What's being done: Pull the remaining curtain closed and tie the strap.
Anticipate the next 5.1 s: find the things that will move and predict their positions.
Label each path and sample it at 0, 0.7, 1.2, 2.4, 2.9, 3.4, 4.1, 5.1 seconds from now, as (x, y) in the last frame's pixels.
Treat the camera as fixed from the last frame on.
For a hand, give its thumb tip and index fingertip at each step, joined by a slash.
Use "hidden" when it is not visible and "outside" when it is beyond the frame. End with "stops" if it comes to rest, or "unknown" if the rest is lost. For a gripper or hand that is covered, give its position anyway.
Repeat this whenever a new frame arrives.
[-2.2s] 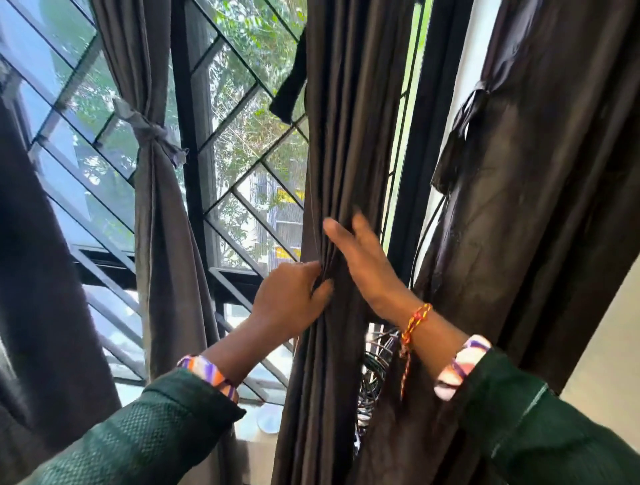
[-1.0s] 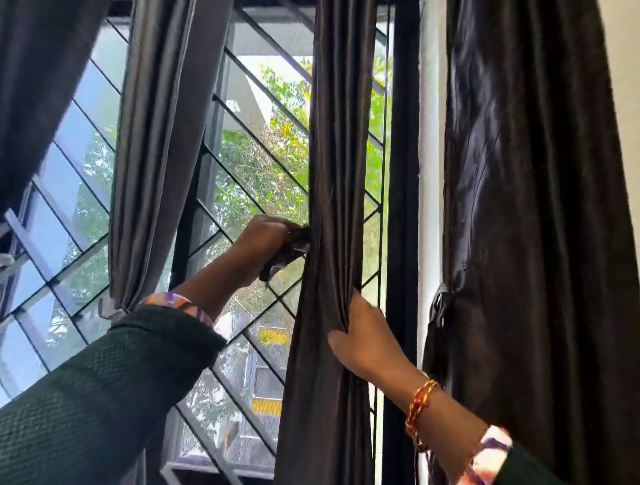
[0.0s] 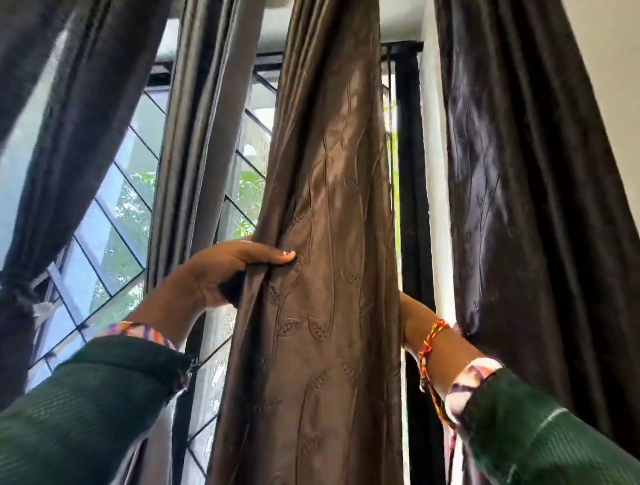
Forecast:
dark brown curtain: (325, 270) (327, 265) (336, 227) (301, 307) (315, 307) (303, 309) (325, 313) (282, 298)
dark fabric curtain strap: (232, 289) (402, 243) (327, 270) (315, 233) (331, 244) (311, 268) (331, 272) (295, 262)
left hand: (302, 274)/(303, 273) (301, 267)/(261, 274) (337, 294)/(338, 287) (321, 259)/(308, 244) (311, 245)/(307, 221) (314, 275)/(289, 280) (189, 208)/(197, 213) (262, 242)/(259, 245)
right hand: (324, 296)/(360, 316) (386, 253)/(382, 245) (346, 256)/(321, 248) (319, 220)/(329, 228) (320, 224)/(331, 229) (287, 293)/(289, 296) (332, 282)/(337, 289) (307, 282)/(312, 286)

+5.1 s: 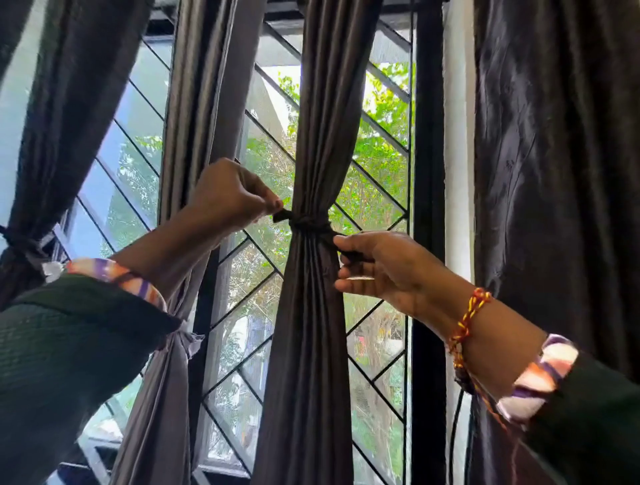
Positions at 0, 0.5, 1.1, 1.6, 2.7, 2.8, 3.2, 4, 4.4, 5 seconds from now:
dark brown curtain: (313, 255) (340, 154) (404, 292) stops
glossy dark brown curtain: (560, 230) (560, 230) (538, 128) (539, 161) (547, 327) (554, 349) (556, 402) (534, 389) (510, 367) (500, 366)
dark fabric curtain strap: (312, 226) (337, 246) stops
left hand: (283, 202)/(280, 204) (337, 111)/(333, 106) (441, 45)/(441, 51) (547, 87)/(513, 56) (527, 383)/(515, 388) (560, 396)/(530, 412) (493, 408)/(486, 416) (452, 412)/(445, 416) (517, 438)/(516, 447) (499, 462)/(499, 439)
right hand: (330, 243)/(336, 248) (347, 181)/(365, 182) (467, 34)/(470, 14) (549, 80)/(573, 50) (498, 448)/(486, 409) outside/(495, 461) (623, 461)/outside (613, 439)/outside outside/(545, 439) (578, 479)/(584, 414)

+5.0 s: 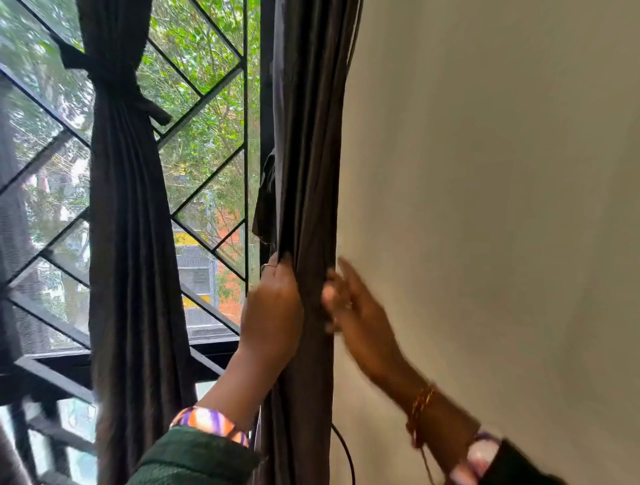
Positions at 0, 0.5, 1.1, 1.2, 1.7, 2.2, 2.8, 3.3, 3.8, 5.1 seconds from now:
glossy dark brown curtain: (308, 220) (352, 187) (348, 168) (346, 167) (338, 111) (335, 105) (332, 132) (335, 53) (326, 137) (296, 147)
brown fabric curtain strap: (265, 205) (265, 205) (294, 162) (293, 153) (265, 155) (217, 153) (443, 79) (318, 131) (358, 72) (326, 59)
left hand: (280, 291)/(286, 274) (317, 217)/(315, 197) (286, 143)/(286, 154) (290, 134)/(302, 141) (335, 124)/(335, 135) (315, 102)/(329, 122) (317, 104)/(255, 153) (324, 175)/(335, 154) (327, 95)/(327, 101) (326, 92)/(326, 30)
right hand: (315, 287)/(342, 243) (358, 210)/(355, 198) (350, 204)/(353, 191) (344, 204)/(347, 191) (278, 183)/(296, 191) (367, 119)/(347, 139) (407, 103)/(404, 99) (330, 144)/(318, 135) (349, 64)/(350, 45) (320, 63)/(315, 89)

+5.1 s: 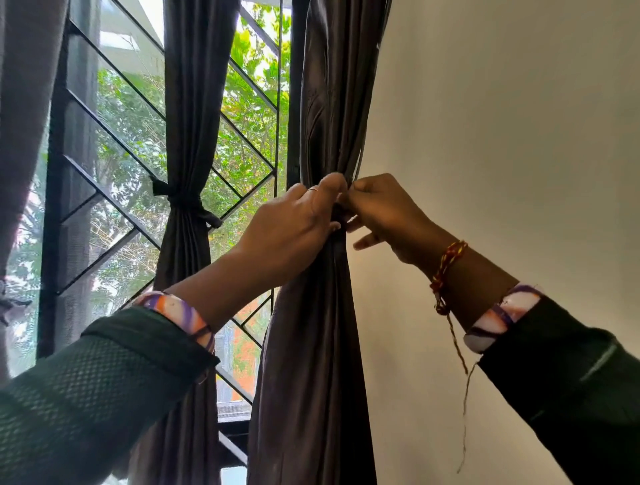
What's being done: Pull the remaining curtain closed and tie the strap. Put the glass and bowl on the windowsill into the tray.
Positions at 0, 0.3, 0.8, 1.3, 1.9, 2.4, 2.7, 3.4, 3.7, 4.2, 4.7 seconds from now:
glossy dark brown curtain: (322, 260) (317, 262) (305, 271) (310, 266) (329, 216) (320, 293) (291, 388) outside outside hidden hidden
brown fabric curtain strap: (341, 205) (330, 213) (307, 230) (319, 232) (332, 237) (317, 247) (317, 247) hidden hidden hidden hidden
left hand: (342, 215)/(340, 180) (311, 217)/(301, 219) (337, 204)/(299, 227) (325, 208)/(307, 238) (303, 210)/(307, 206) (305, 294)/(299, 290) (257, 452)/(259, 455) outside unknown
right hand: (336, 192)/(333, 206) (324, 207)/(324, 209) (295, 244)/(306, 241) (313, 239)/(318, 255) (353, 237)/(358, 254) (321, 304)/(333, 293) (288, 446)/(305, 418) outside unknown

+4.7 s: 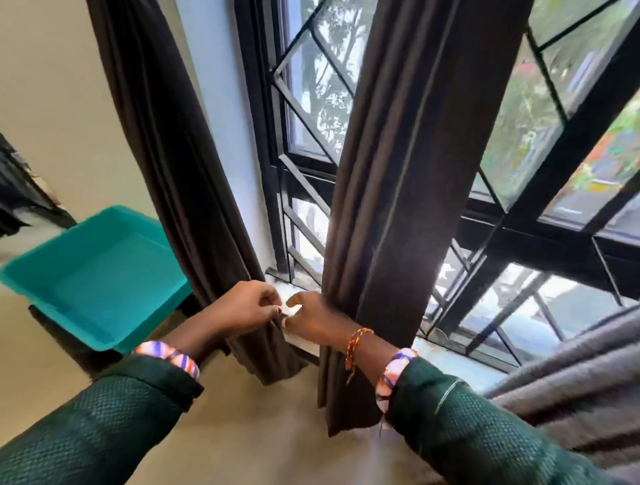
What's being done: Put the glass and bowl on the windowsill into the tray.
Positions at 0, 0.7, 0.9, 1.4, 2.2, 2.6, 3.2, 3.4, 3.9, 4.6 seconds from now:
clear cut-glass cup: hidden hidden hidden hidden (301, 276) (329, 310) (362, 316) (353, 316) (302, 303) (69, 326)
clear cut-glass cup: hidden hidden hidden hidden (419, 336) (419, 336) (424, 337) (413, 343) (337, 336) (157, 362)
left hand: (278, 306)/(281, 305) (289, 238)/(295, 241) (290, 244)/(293, 245) (303, 285)/(305, 282) (297, 296)/(298, 295) (311, 339)/(323, 338) (359, 339)/(370, 343) (354, 338)/(364, 341) (316, 328)/(324, 331) (153, 346)/(171, 344)
right hand: (281, 318)/(287, 308) (280, 252)/(290, 248) (283, 255)/(293, 251) (307, 307)/(316, 304) (348, 333)/(359, 326) (389, 355)/(408, 349) (420, 348)/(428, 346) (418, 348)/(419, 350) (350, 351)/(340, 355) (190, 375)/(200, 374)

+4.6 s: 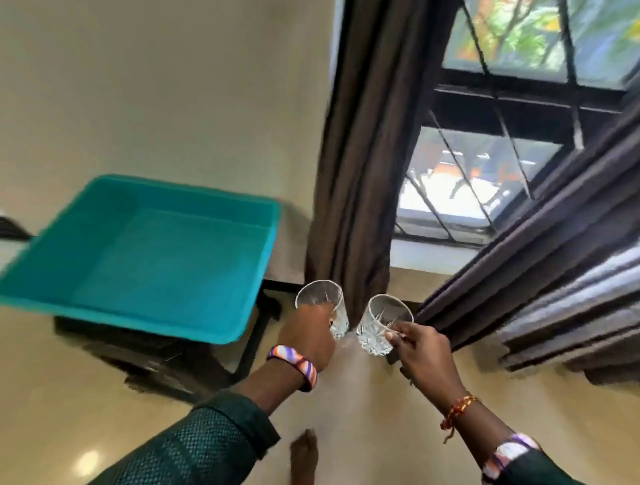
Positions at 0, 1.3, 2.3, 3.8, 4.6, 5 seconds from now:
clear cut-glass cup: (322, 305) outside (31, 280) hidden hidden hidden
clear cut-glass cup: (383, 324) (29, 232) (52, 244) hidden hidden hidden
small white bowl: hidden hidden hidden outside (602, 273) outside
left hand: (324, 317)/(334, 310) (48, 288)/(63, 270) (316, 299)/(321, 297) outside/(628, 255) (596, 265)/(584, 264) outside
right hand: (386, 332)/(386, 329) (84, 258)/(81, 257) (338, 293)/(318, 285) outside (596, 288)/(584, 289) outside

